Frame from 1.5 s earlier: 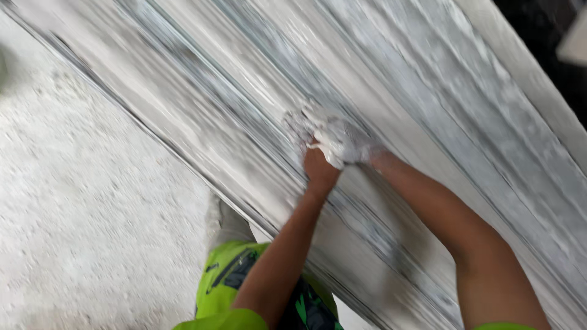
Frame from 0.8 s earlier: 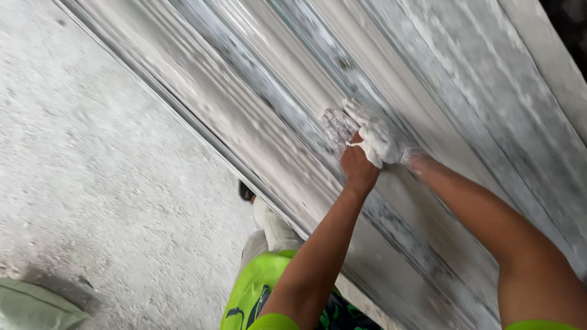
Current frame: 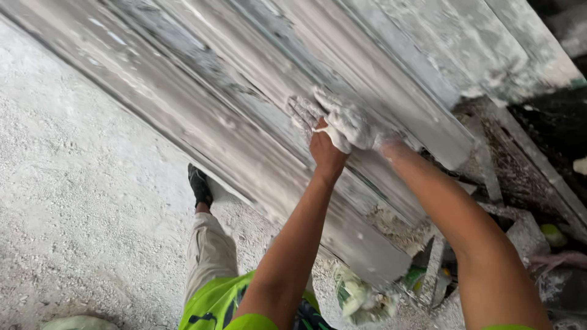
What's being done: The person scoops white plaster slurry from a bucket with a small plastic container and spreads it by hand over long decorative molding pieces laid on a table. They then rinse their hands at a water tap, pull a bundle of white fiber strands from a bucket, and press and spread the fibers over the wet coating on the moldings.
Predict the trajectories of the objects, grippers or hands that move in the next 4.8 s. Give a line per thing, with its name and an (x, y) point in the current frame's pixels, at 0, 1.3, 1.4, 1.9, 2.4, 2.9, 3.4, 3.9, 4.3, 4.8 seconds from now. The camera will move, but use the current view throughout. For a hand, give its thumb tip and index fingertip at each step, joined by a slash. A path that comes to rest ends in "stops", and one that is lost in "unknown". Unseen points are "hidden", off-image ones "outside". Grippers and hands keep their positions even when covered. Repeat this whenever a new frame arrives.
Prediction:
left hand: (344, 125)/(338, 107) (370, 228)/(380, 212) (328, 233)/(346, 209) (214, 246)/(237, 206) (27, 186)/(70, 156) outside outside outside outside outside
right hand: (332, 113)/(321, 97) (447, 138)/(437, 157) (461, 159)/(452, 171) (440, 179)/(444, 174) (345, 86)/(322, 71) outside outside outside outside outside

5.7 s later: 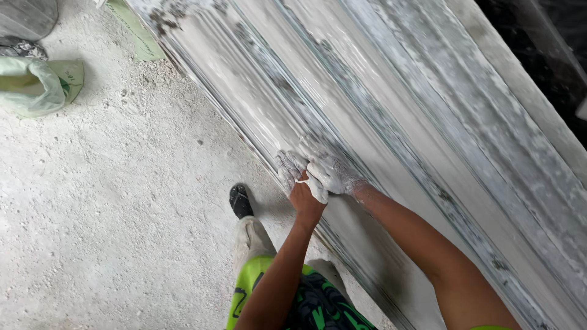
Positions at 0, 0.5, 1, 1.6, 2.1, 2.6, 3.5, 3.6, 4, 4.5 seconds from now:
long plaster-coated molding: (284, 147) (284, 147) (284, 147) (284, 147) (284, 147) (284, 147) (284, 147) (284, 147) (284, 147) outside
left hand: (320, 172)/(306, 157) (416, 290)/(402, 272) outside outside outside outside outside outside outside outside
right hand: (307, 163)/(299, 138) (411, 299)/(402, 274) outside outside outside outside outside outside outside outside

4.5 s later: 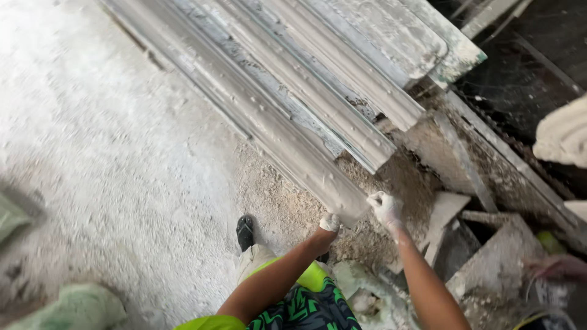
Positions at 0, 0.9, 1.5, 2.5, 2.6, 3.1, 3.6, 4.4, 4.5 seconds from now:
long plaster-coated molding: (248, 110) (255, 121) (255, 123) (242, 101) stops
long plaster-coated molding: (303, 87) (303, 87) (303, 87) (292, 84) (285, 78) (275, 52) stops
long plaster-coated molding: (349, 64) (349, 64) (349, 64) (349, 64) (349, 64) (349, 64) (322, 17) (314, 9) (325, 24)
left hand: (345, 204)/(350, 208) (331, 213)/(330, 212) (331, 209)/(332, 212) (372, 167)/(372, 166) (365, 162)/(369, 166) (383, 162)/(377, 156) (404, 123)/(406, 126) (399, 141)/(395, 136) (395, 141)/(390, 135)
right hand: (359, 190)/(363, 189) (351, 194)/(348, 189) (354, 198)/(350, 197) (376, 136)/(377, 136) (379, 138)/(379, 138) (409, 144)/(402, 148) (418, 103)/(415, 103) (422, 99)/(420, 101) (434, 105)/(431, 106)

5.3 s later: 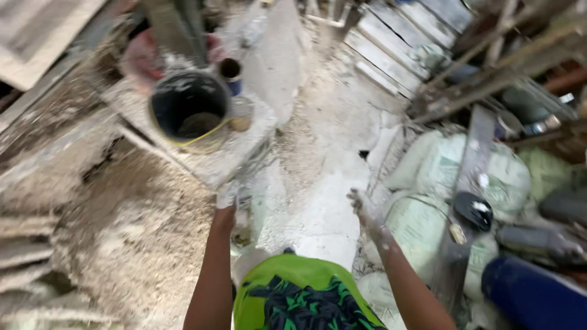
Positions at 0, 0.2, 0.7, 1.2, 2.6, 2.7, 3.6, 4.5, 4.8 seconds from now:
left hand: (238, 179)/(242, 172) (300, 149)/(299, 147) (390, 88)/(385, 89) (382, 38)/(376, 39) outside outside/(384, 0) (307, 56)/(305, 58) (293, 46)/(289, 53) (310, 38)/(302, 48)
right hand: (356, 188)/(347, 186) (408, 176)/(399, 173) (479, 132)/(474, 130) (469, 25)/(461, 27) outside outside (297, 47)/(298, 52) (298, 46)/(298, 50) (293, 54)/(297, 56)

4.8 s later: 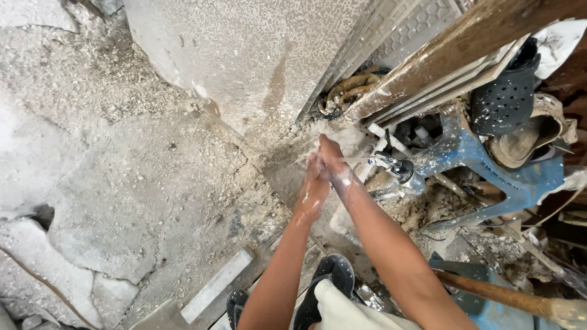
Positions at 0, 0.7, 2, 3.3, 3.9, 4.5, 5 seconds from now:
left hand: (327, 166)/(316, 151) (336, 136)/(330, 139) (335, 144)/(327, 144) (327, 164)/(330, 150) (440, 196)/(406, 193) unknown
right hand: (312, 133)/(308, 144) (318, 164)/(324, 158) (310, 173)/(321, 164) (312, 162)/(308, 163) (318, 181)/(313, 182) (261, 114)/(284, 167) unknown

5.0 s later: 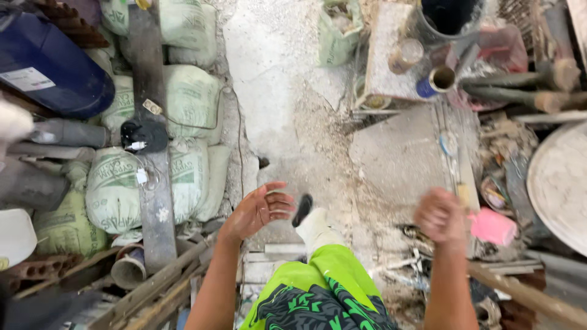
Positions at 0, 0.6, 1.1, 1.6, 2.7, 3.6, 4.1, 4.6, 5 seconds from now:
left hand: (265, 188)/(285, 185) (259, 60)/(257, 62) outside outside outside outside outside outside outside
right hand: (447, 196)/(451, 209) (325, 34)/(323, 36) outside outside outside outside outside outside outside

